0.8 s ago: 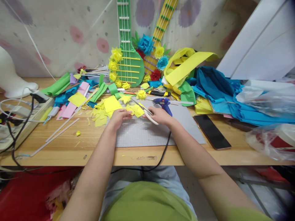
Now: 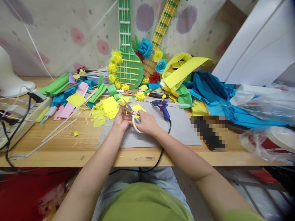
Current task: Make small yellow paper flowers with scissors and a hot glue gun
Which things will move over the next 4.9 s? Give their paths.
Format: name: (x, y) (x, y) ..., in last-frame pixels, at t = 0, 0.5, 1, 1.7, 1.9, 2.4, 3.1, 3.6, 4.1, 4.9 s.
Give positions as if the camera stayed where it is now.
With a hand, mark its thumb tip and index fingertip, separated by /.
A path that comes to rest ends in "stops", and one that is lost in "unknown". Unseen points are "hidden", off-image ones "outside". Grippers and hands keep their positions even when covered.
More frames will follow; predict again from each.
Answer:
white-handled scissors: (133, 117) (131, 115) (132, 115) (160, 117) (182, 125) (175, 110) stops
small stack of yellow paper petals: (126, 111) (127, 111) (127, 111) (127, 109) (127, 108) (127, 109) (134, 112) (138, 111) (142, 111) (142, 112)
left hand: (122, 104)/(126, 106) (125, 102)/(128, 107) (124, 103)/(128, 106) (130, 107)/(127, 109) (131, 107)/(128, 110) (130, 108)/(127, 111) (138, 112)/(135, 114) (134, 111)/(134, 111) (137, 113)/(138, 110) (130, 108)/(131, 107)
right hand: (131, 120)/(137, 115) (129, 119)/(136, 116) (130, 119)/(136, 117) (157, 121)/(162, 122) (176, 127)/(181, 129) (174, 112)/(178, 112) (145, 114)/(145, 108) (142, 111)/(145, 106) (144, 113)/(146, 108) (144, 113)/(147, 109)

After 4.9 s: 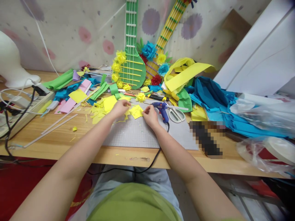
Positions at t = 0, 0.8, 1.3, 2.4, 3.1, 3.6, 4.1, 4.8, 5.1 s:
yellow paper square: (136, 112) (136, 112) (136, 112) (137, 114) (113, 114) (89, 114) stops
small stack of yellow paper petals: (142, 112) (141, 113) (141, 113) (141, 112) (141, 112) (142, 112) (142, 111) (140, 112) (135, 110)
yellow paper scraps: (121, 118) (115, 112) (104, 111) (84, 108) stops
left hand: (130, 108)/(130, 107) (123, 104)/(123, 103) unknown
right hand: (143, 113)/(146, 110) (144, 113)/(147, 110) (144, 113)/(147, 111) (143, 112)/(147, 110) (143, 113)/(147, 110) (144, 112)/(148, 110) (145, 111)/(149, 109) (142, 112)/(146, 110) (137, 110)/(140, 107)

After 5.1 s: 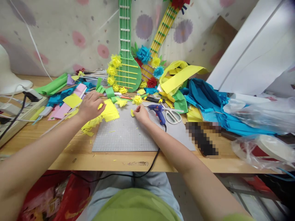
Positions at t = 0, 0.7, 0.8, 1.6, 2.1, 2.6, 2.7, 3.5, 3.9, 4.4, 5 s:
blue hot glue gun: (158, 110) (158, 110) (158, 110) (158, 110) (158, 110) (158, 110) (158, 110) (158, 110) (158, 110) (158, 110) (164, 105)
small yellow paper flower: (122, 103) (127, 104) (129, 105) (131, 106) stops
small stack of yellow paper petals: (132, 113) (135, 110) (136, 111) (134, 120) (130, 118) stops
single yellow paper petal: hidden hidden hidden hidden hidden hidden hidden hidden (132, 114) (128, 111) (125, 109)
left hand: (105, 105)/(104, 105) (124, 105)/(120, 99) (127, 107)/(124, 101) (133, 117)/(130, 114) (129, 117)/(126, 115) (130, 117)/(126, 115) (129, 117)/(125, 115) (128, 112)/(126, 113) (134, 117)/(132, 115) (130, 111)/(128, 112) (125, 108)/(124, 109)
right hand: (135, 113)/(137, 110) (138, 110)/(137, 106) (139, 111)/(138, 107) (134, 119)/(136, 113) (132, 118)/(134, 113) (134, 117)/(135, 112) (135, 116)/(136, 112) (134, 116)/(136, 112) (134, 117)/(136, 112) (152, 129)/(160, 130) (159, 109)/(161, 110)

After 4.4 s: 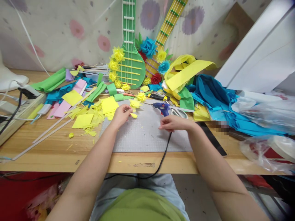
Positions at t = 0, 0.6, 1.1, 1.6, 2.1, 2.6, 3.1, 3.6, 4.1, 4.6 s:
blue hot glue gun: (163, 107) (171, 103) (152, 108) (151, 109) (151, 109) (152, 108) (151, 110) (164, 103) (166, 102) (166, 101)
single yellow paper petal: (132, 109) (129, 107) (131, 108) (132, 108) (132, 108) (133, 108) (132, 108) (130, 107) (129, 104) (131, 101)
left hand: (134, 109)/(131, 110) (129, 106)/(128, 107) (131, 107)/(129, 109) (132, 108)/(131, 110) (133, 108)/(131, 110) (134, 109)/(132, 110) (133, 107)/(131, 109) (131, 106)/(127, 106) (129, 105)/(126, 105) (131, 101)/(128, 99)
right hand: (159, 129)/(166, 129) (165, 107)/(166, 108) (148, 111)/(150, 114) (147, 113)/(148, 113) (147, 113)/(147, 110) (147, 112)/(148, 110) (146, 114)/(148, 113) (158, 105)/(159, 112) (161, 102)/(161, 110) (161, 102)/(161, 109)

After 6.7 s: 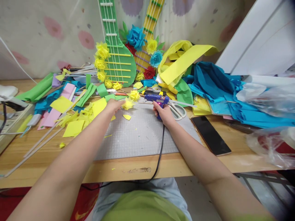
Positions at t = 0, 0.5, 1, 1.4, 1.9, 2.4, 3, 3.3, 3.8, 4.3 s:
blue hot glue gun: (159, 99) (158, 100) (157, 101) (156, 101) (155, 101) (154, 103) (152, 105) (151, 105) (148, 109) (144, 113)
single yellow paper petal: hidden hidden hidden (125, 114) (122, 111) (120, 112) (119, 110) (121, 111) (122, 112) (124, 112)
left hand: (127, 102)/(121, 103) (120, 106)/(119, 106) (128, 119)/(125, 116) (126, 116)/(123, 117) (122, 116)/(123, 109) (121, 114)/(122, 113) (123, 113)/(121, 109) (121, 111)/(121, 110) (120, 114)/(121, 110) (123, 110)/(123, 110)
right hand: (153, 101)/(155, 108) (153, 102)/(154, 108) (152, 104)/(153, 111) (152, 104)/(153, 111) (151, 105)/(153, 111) (149, 107)/(150, 112) (147, 109)/(148, 111) (146, 110)/(148, 112) (144, 113)/(146, 114) (140, 117)/(142, 118)

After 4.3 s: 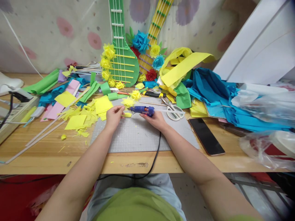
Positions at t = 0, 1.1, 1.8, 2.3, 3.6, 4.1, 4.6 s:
blue hot glue gun: (144, 110) (144, 110) (153, 103) (157, 101) (158, 100) stops
left hand: (125, 107)/(125, 107) (125, 107)/(124, 107) (126, 107)/(122, 107) (126, 107)/(122, 108) (127, 102)/(120, 102) (127, 104)/(120, 103) (119, 98)/(113, 94)
right hand: (141, 115)/(143, 116) (140, 114)/(142, 114) (148, 106)/(150, 113) (152, 103)/(153, 110) (153, 102)/(154, 109) stops

